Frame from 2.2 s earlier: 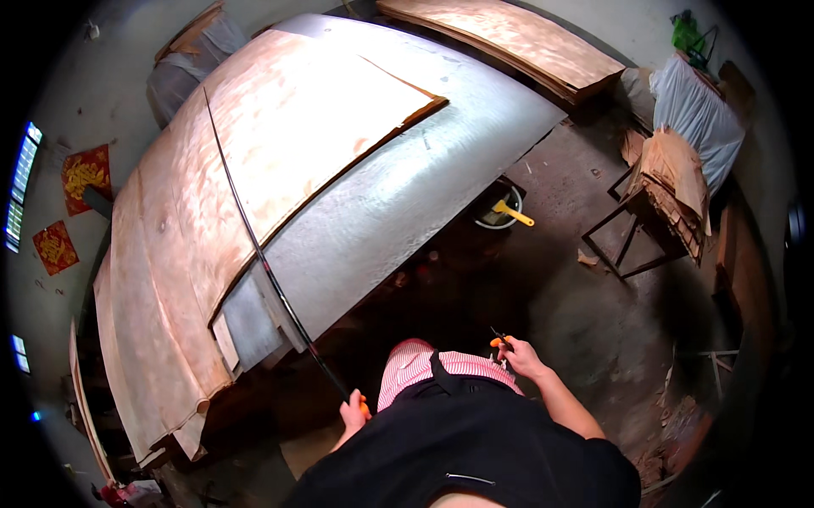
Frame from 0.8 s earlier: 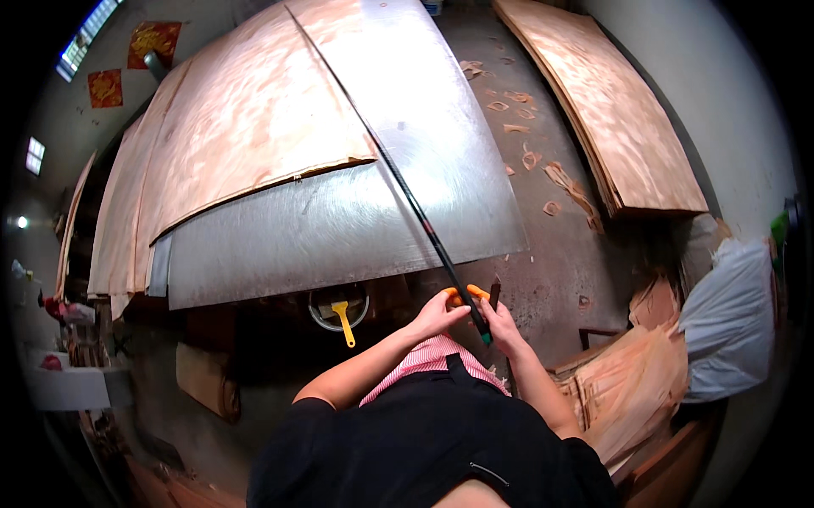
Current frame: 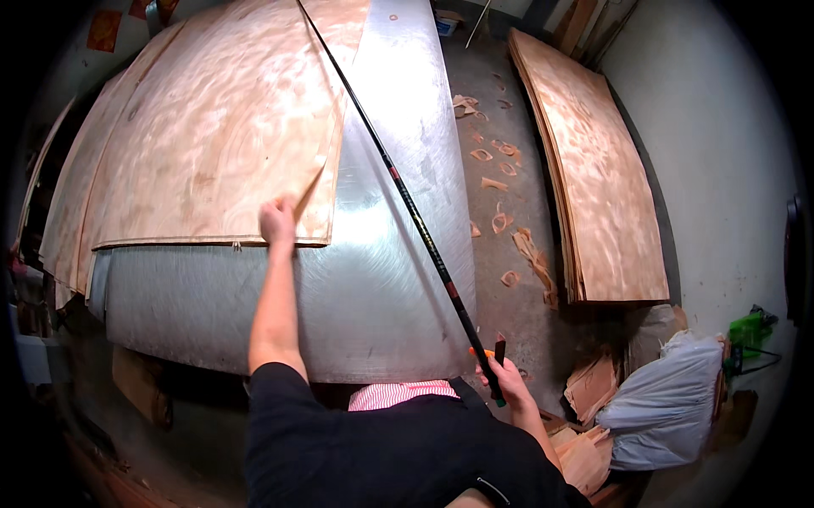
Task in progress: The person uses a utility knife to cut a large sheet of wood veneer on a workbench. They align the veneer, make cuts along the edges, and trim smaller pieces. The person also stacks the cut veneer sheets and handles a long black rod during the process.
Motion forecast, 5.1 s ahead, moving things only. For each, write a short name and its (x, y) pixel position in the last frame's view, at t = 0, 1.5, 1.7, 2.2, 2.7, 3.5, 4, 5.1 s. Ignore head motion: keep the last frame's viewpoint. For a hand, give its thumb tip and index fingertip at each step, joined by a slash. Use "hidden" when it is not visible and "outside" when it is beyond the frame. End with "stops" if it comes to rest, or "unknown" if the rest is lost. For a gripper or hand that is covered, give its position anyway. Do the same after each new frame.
long black rod: (404, 193) (434, 169) (393, 173) (287, 138) (237, 122) stops
dark utility knife: (500, 353) (508, 297) (453, 301) (490, 346) (554, 352) (581, 277) (559, 202) (440, 65)
large wood veneer sheet: (235, 127) (285, 149) (285, 149) (285, 149) (285, 149) (285, 149) (285, 149) (297, 95)
left hand: (288, 201)/(283, 205) (463, 300)/(478, 315) (426, 306)/(460, 315) (285, 326)/(278, 331) (447, 295)/(439, 282) (463, 204)/(461, 211) (471, 166)/(466, 174) (433, 145)/(440, 147)
right hand: (490, 356)/(476, 353) (498, 300)/(485, 300) (450, 307)/(444, 301) (490, 353)/(484, 346) (555, 354)/(549, 353) (579, 277)/(573, 279) (556, 200)/(552, 205) (439, 64)/(438, 68)

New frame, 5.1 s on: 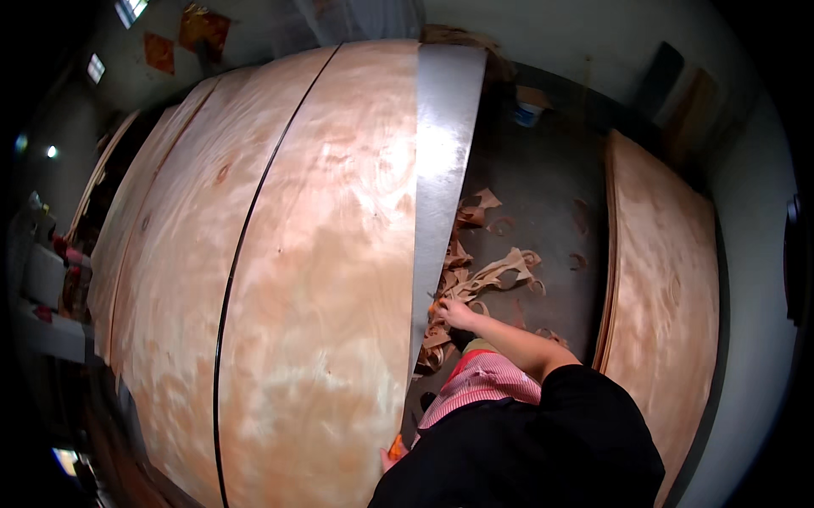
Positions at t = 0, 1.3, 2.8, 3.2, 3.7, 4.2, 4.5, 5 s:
dark utility knife: (439, 305) (536, 285) outside outside (424, 439) (557, 328) (557, 237) (549, 124)
large wood veneer sheet: (286, 260) (339, 300) (293, 284) stops
short white tape strip: hidden hidden outside outside (426, 473) (546, 337) (551, 240) (543, 125)
left hand: (373, 445)/(388, 440) outside unknown
right hand: (435, 309)/(436, 308) (523, 282)/(526, 287) outside outside (404, 461)/(386, 458) (562, 341)/(546, 323) (558, 248)/(546, 231) (544, 129)/(541, 125)

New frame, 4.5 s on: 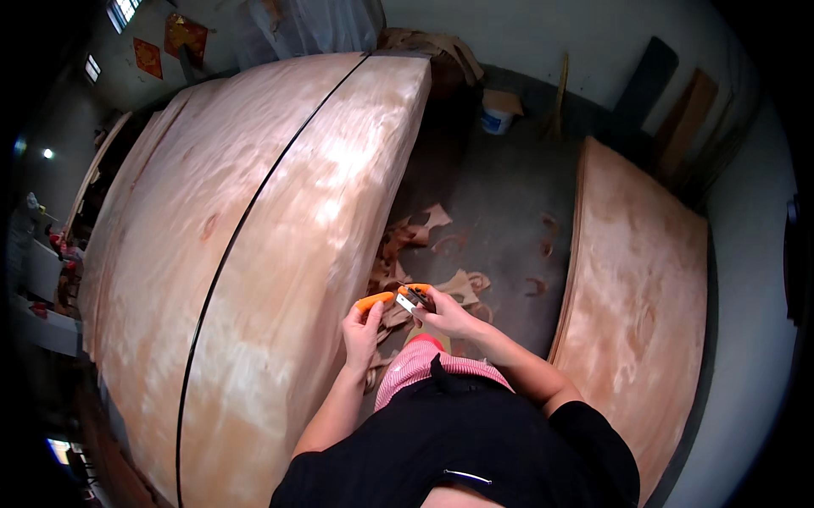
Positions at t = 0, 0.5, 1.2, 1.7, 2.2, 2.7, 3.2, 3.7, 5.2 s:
dark utility knife: (418, 298) (446, 152) (426, 84) (390, 106) (389, 108) (389, 107) (402, 84) (403, 85) (390, 92)
short white tape strip: (406, 304) (432, 156) (413, 91) (380, 111) (379, 113) (386, 110) (394, 90) (405, 89) (389, 99)
left hand: (380, 305)/(384, 299) (425, 149)/(424, 145) (406, 117)/(390, 110) (400, 119)/(382, 110) (380, 120)/(361, 111) (392, 119)/(376, 108) (396, 92)/(387, 84) (406, 95)/(393, 86) (395, 104)/(379, 96)
right hand: (415, 312)/(406, 291) (435, 159)/(436, 153) (423, 88)/(424, 92) (388, 109)/(391, 113) (388, 111)/(392, 114) (393, 108)/(398, 108) (400, 89)/(402, 92) (409, 85)/(413, 85) (392, 94)/(394, 95)

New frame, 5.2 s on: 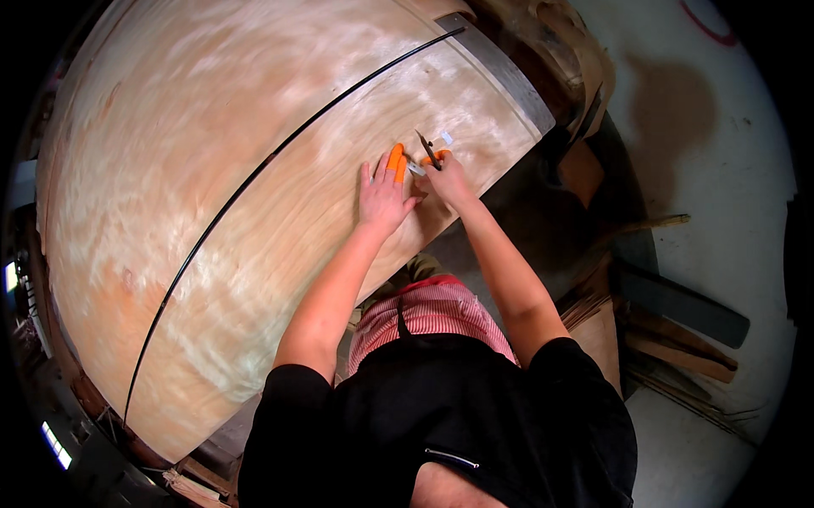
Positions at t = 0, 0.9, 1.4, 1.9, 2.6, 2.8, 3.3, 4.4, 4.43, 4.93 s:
long black rod: (251, 179) (251, 179) (251, 179) (195, 267) (184, 281) (184, 281) (184, 281) (194, 367) (188, 365) (130, 378)
dark utility knife: (430, 152) (319, 215) (422, 245) (361, 214) (370, 302) (375, 329) (377, 366) (193, 373) (188, 370) (153, 385)
large wood veneer sheet: (261, 184) (195, 254) (180, 292) (157, 288) (152, 312) (158, 330) (198, 167) stops
left hand: (415, 200)/(400, 161) (224, 326)/(201, 332) (302, 360)/(271, 360) (181, 312)/(171, 308) (208, 357)/(193, 361) (228, 380)/(211, 381) (397, 438)/(404, 430) (310, 470)/(313, 468) (301, 472)/(305, 469) (256, 474)/(261, 471)
right hand: (427, 165)/(431, 161) (329, 206)/(304, 192) (436, 242)/(408, 224) (374, 214)/(350, 192) (380, 299)/(354, 284) (386, 322)/(358, 315) (380, 372)/(369, 362) (183, 372)/(186, 373) (177, 367)/(180, 368) (146, 385)/(146, 382)

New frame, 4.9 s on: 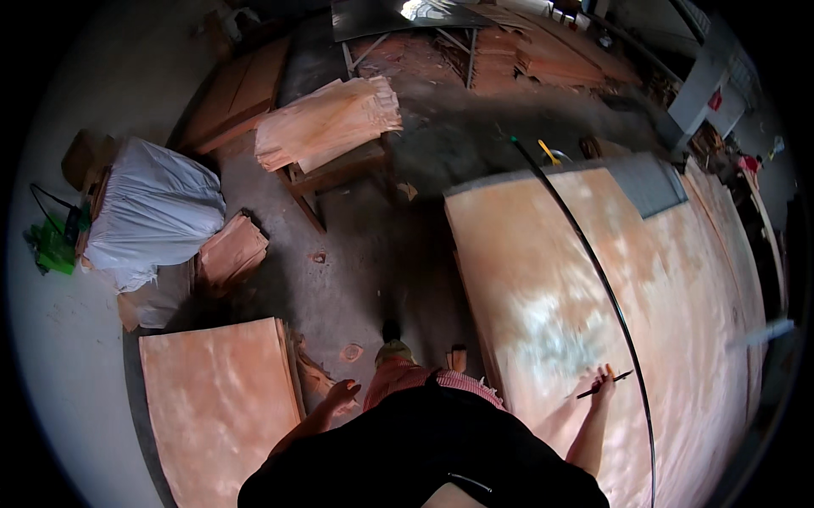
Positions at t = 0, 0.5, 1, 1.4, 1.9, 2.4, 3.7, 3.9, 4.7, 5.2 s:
long black rod: (610, 298) (551, 228) (551, 228) (551, 228) (551, 228) (551, 228) (545, 340) (591, 342) (671, 352) (671, 352)
dark utility knife: (604, 385) (503, 247) (519, 221) (506, 169) (372, 131) (365, 106) (404, 335) (397, 384) outside hidden
plain veneer offcut: (331, 123) (331, 123) (331, 123) (329, 115) (319, 106) (297, 65) (372, 103) hidden hidden hidden
veneer offcut with leaf-shaped holes: hidden hidden hidden hidden (335, 131) (328, 113) (420, 302) (411, 350) outside outside
left hand: (359, 385)/(353, 380) (318, 253)/(314, 250) (304, 190)/(301, 186) (326, 151)/(324, 134) (288, 110)/(289, 110) (259, 64)/(260, 61) (463, 191)/(462, 182) (498, 190)/(497, 183) (503, 470)/(527, 476) outside
right hand: (612, 372)/(608, 364) (496, 233)/(491, 234) (525, 206)/(529, 206) (509, 153)/(511, 156) (372, 123)/(371, 127) (354, 108)/(362, 109) (401, 327)/(406, 331) (397, 376)/(401, 381) outside unknown

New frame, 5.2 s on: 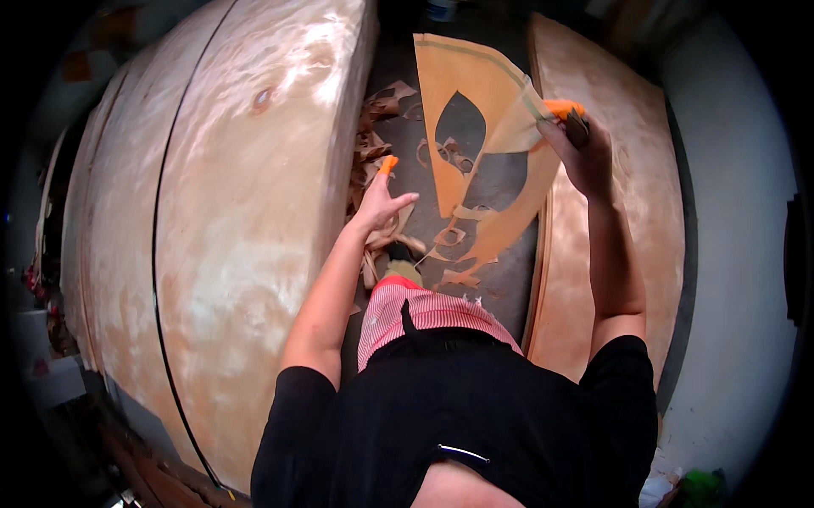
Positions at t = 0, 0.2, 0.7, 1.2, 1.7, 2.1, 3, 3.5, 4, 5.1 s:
dark utility knife: (576, 128) (543, 33) outside outside (317, 35) (321, 39) (319, 47) (307, 62) (284, 119) (262, 98)
veneer offcut with leaf-shaped holes: (483, 146) (481, 88) outside (228, 18) (291, 99) (297, 101) (305, 109) (301, 112) stops
left hand: (412, 197)/(388, 161) (442, 141)/(431, 116) (341, 43)/(346, 40) (173, 84)/(169, 77) (319, 105)/(305, 105) (261, 107)/(251, 110) (268, 122)/(259, 121) (267, 125)/(250, 132) (267, 125)/(252, 131) (272, 112)/(251, 127)
right hand: (541, 124)/(539, 107) (510, 38)/(507, 24) outside outside (318, 39)/(317, 46) (322, 43)/(322, 50) (320, 47)/(319, 51) (315, 57)/(313, 61) (302, 104)/(289, 112) (268, 92)/(265, 102)

